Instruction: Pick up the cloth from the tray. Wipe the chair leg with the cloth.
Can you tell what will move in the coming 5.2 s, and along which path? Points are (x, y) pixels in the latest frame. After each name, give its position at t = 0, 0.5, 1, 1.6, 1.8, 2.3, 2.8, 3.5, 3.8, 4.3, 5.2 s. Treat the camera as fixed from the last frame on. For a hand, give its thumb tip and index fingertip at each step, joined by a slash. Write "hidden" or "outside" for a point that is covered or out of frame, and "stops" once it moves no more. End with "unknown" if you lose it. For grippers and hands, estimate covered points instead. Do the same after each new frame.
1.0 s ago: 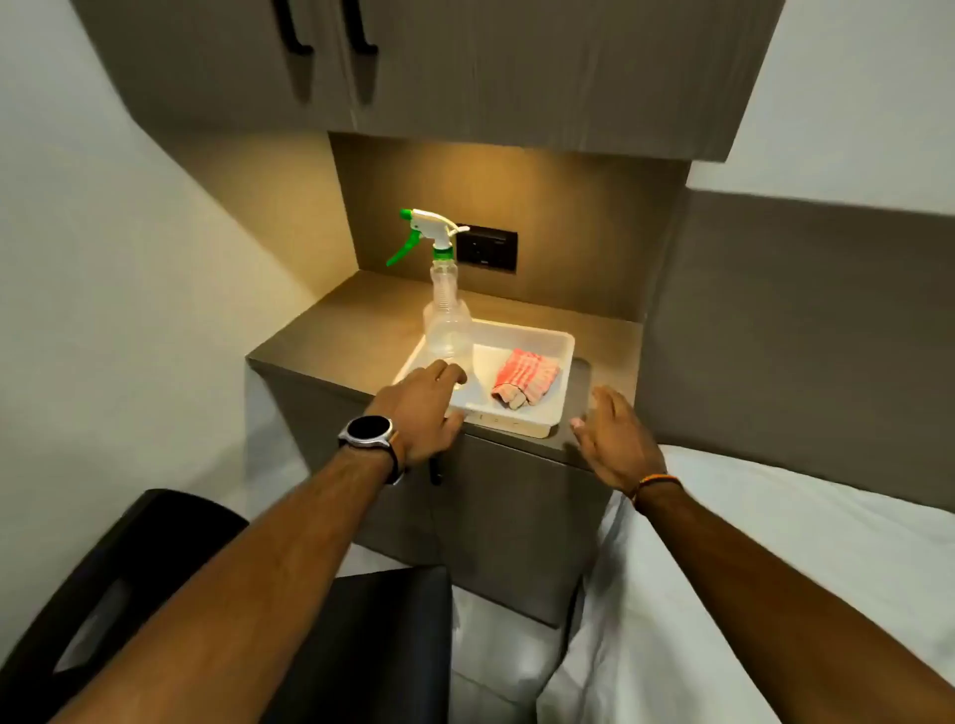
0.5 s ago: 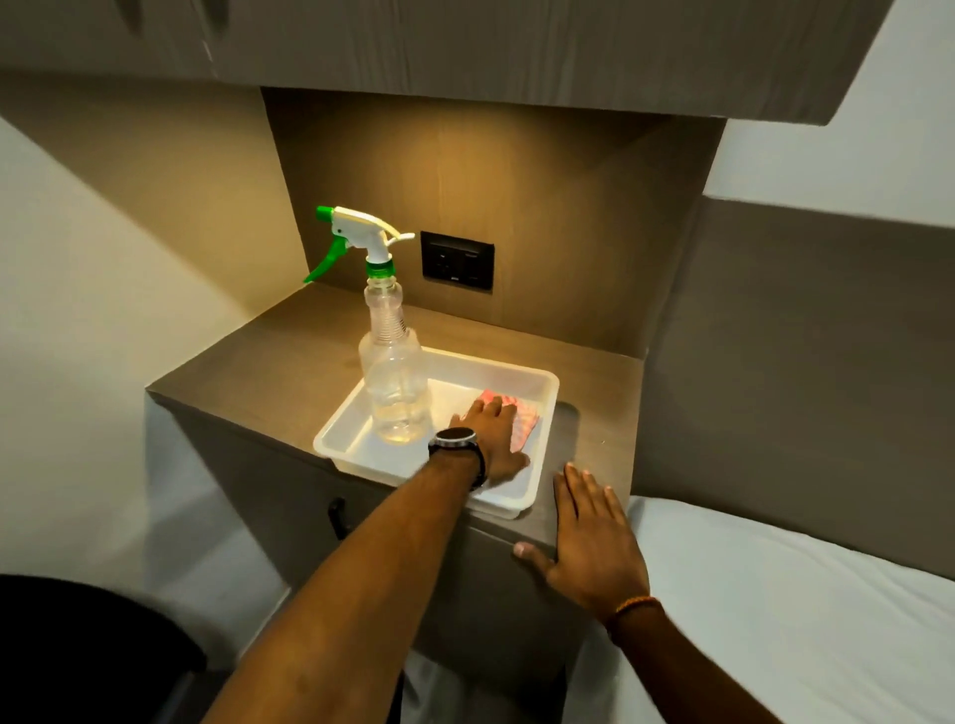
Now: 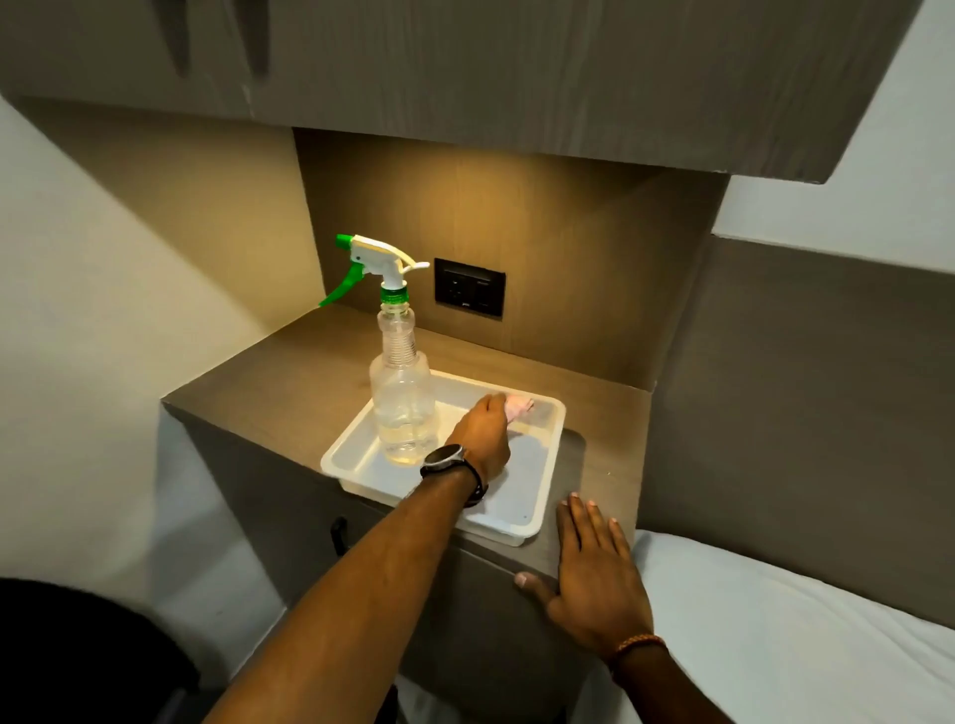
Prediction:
red and white checked cloth: (515, 409) (210, 550) outside outside outside outside outside outside outside outside outside
left hand: (494, 435)/(511, 399) (194, 607)/(207, 509) outside outside outside outside outside outside outside outside outside
right hand: (519, 567)/(566, 498) (527, 595)/(574, 535) outside outside outside outside outside outside outside outside outside

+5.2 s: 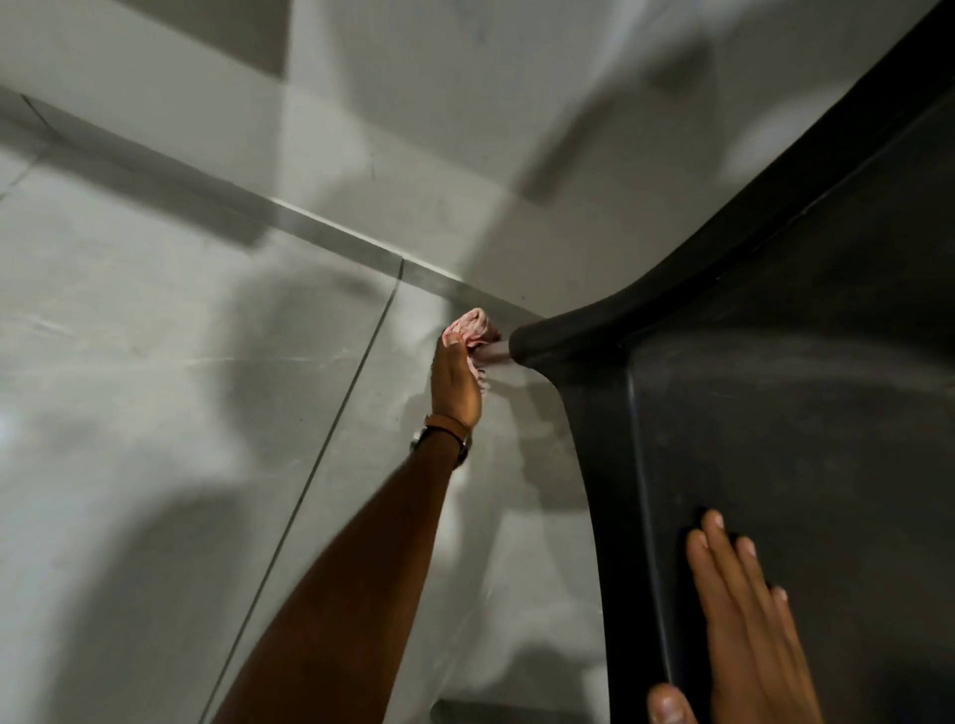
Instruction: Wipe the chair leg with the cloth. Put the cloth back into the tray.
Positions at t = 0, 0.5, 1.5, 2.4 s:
red and white checked cloth: (470, 334) (488, 335) (492, 361) hidden
left hand: (459, 340)/(476, 322) (468, 327)/(494, 312) (413, 258)/(510, 249) unknown
right hand: (607, 623)/(671, 553) (642, 669)/(683, 528) (687, 711)/(721, 551) unknown

